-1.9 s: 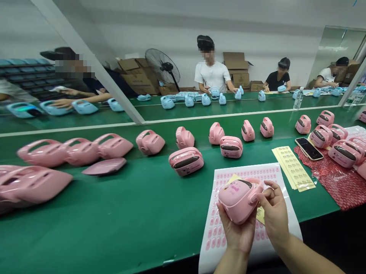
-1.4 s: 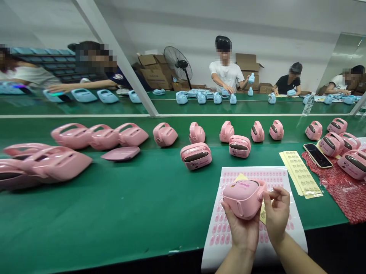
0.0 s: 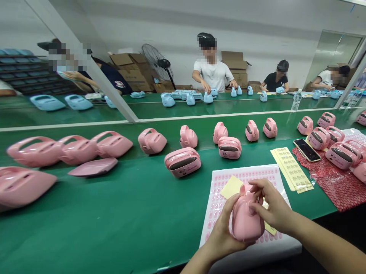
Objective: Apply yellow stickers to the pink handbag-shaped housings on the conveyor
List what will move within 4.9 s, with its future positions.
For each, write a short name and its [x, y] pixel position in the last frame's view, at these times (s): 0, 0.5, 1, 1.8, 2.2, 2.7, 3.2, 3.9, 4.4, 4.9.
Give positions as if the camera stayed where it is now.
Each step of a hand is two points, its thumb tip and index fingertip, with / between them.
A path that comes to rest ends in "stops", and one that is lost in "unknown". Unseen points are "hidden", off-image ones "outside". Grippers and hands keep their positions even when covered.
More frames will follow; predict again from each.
pink handbag-shaped housing: [247, 218] [247, 241] [223, 222] [227, 207] [232, 204] [233, 202] [233, 202] stops
yellow sticker sheet: [237, 192] [237, 192] [252, 204] [254, 205] [256, 207] [258, 207] [257, 209] [254, 218] stops
left hand: [248, 243]/[238, 197] [245, 270]/[237, 221] [212, 236]/[210, 204] [213, 196]/[217, 186] [223, 188]/[224, 181] [226, 186]/[227, 180] [226, 186]/[227, 179] [228, 185]/[229, 179] stops
right hand: [253, 205]/[247, 186] [253, 198]/[257, 174] [252, 186]/[248, 191] [252, 190]/[248, 187] [252, 188]/[247, 182] [253, 190]/[250, 187] [252, 187]/[248, 189] [255, 193]/[257, 195] [238, 199]/[245, 200] [240, 197]/[245, 200]

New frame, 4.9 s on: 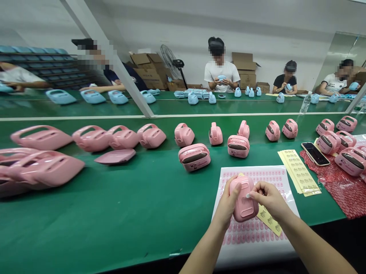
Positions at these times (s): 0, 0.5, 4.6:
pink handbag-shaped housing: [244, 198] [243, 197] [319, 123]
left hand: [239, 181]/[239, 176] [250, 196]/[238, 177] unknown
right hand: [248, 193]/[253, 197] [250, 192]/[254, 197] [270, 178]/[273, 183]

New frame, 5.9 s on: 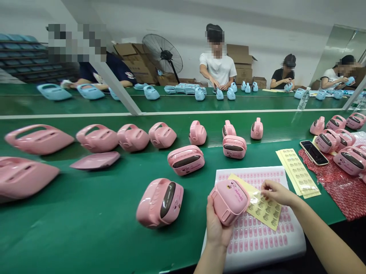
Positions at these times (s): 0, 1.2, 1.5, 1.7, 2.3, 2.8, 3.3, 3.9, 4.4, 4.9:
pink handbag-shaped housing: [230, 200] [244, 199] [246, 199] [247, 199] [245, 198] [222, 198] [227, 196] [225, 198] [230, 203] [234, 205]
yellow sticker sheet: [257, 203] [266, 217] [266, 217] [266, 217] [266, 217] [257, 203] [247, 193] stops
left hand: [214, 194]/[220, 185] [238, 184]/[234, 180] [239, 185]/[233, 180] [239, 185]/[233, 180] [253, 196]/[234, 179] [215, 198]/[215, 186] [216, 195]/[220, 185] [214, 196]/[218, 186] [219, 204]/[227, 188] [222, 204]/[235, 191]
right hand: [260, 193]/[261, 195] [252, 194]/[258, 196] [250, 194]/[256, 196] [249, 194]/[255, 196] [252, 189]/[256, 195] [260, 193]/[262, 196] [269, 219]/[266, 219] [287, 242]/[280, 243] [247, 208]/[248, 213] [247, 204]/[247, 213]

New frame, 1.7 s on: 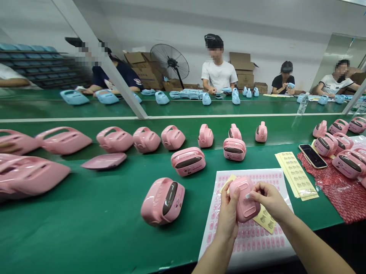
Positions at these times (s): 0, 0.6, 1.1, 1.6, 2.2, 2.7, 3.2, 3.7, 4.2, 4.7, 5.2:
pink handbag-shaped housing: [245, 199] [244, 198] [222, 199] [227, 197] [225, 199] [229, 203] [232, 205] [231, 207] [233, 206] [245, 212] [248, 216]
yellow sticker sheet: [262, 216] [262, 216] [255, 204] [245, 193] stops
left hand: [238, 185]/[232, 181] [251, 196]/[233, 180] [214, 198]/[215, 187] [216, 195]/[220, 186] [213, 196]/[218, 186] [218, 204]/[227, 188] [222, 205]/[234, 192] [226, 205]/[234, 191] [228, 202]/[238, 190] [247, 235]/[228, 193] [239, 234]/[234, 198]
right hand: [247, 194]/[253, 196] [250, 189]/[254, 195] [259, 195]/[260, 198] [267, 220]/[264, 221] [285, 244]/[278, 244] [245, 207]/[246, 212] [245, 204]/[245, 213] [241, 208]/[242, 191] [244, 200]/[249, 198] [254, 198]/[251, 189] [253, 206]/[243, 207]

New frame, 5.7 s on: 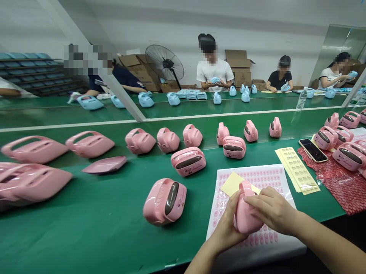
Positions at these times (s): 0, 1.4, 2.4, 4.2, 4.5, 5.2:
pink handbag-shaped housing: [248, 211] [250, 211] [273, 191] [306, 121] stops
pink handbag-shaped housing: [276, 128] [276, 128] [276, 128] hidden [231, 190] [224, 191]
yellow sticker sheet: [236, 187] [236, 187] [236, 187] [236, 187] [236, 187] [257, 198]
right hand: [252, 211]/[241, 204] [251, 205]/[256, 200] [283, 172]/[279, 182] [285, 156]/[283, 158] [288, 157]/[286, 158] [259, 191]/[260, 192]

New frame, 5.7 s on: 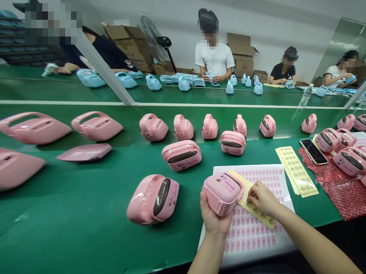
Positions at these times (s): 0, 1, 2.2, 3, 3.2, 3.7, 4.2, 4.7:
pink handbag-shaped housing: [222, 193] [241, 193] [227, 191] [228, 187] [227, 192] [237, 195] [238, 198] [235, 198]
yellow sticker sheet: [252, 201] [262, 211] [258, 203] [265, 220] stops
left hand: [205, 190]/[213, 177] [234, 182]/[230, 174] [228, 184]/[223, 175] [225, 182]/[224, 173] [215, 187]/[224, 176] [222, 197]/[237, 181] [224, 196]/[239, 181] [225, 197]/[233, 183]
right hand: [250, 198]/[249, 201] [248, 190]/[253, 191] [263, 186]/[263, 189] [275, 240]/[267, 238] [276, 229]/[272, 233] [251, 200]/[250, 206] [253, 200]/[248, 205] [251, 200]/[256, 182]

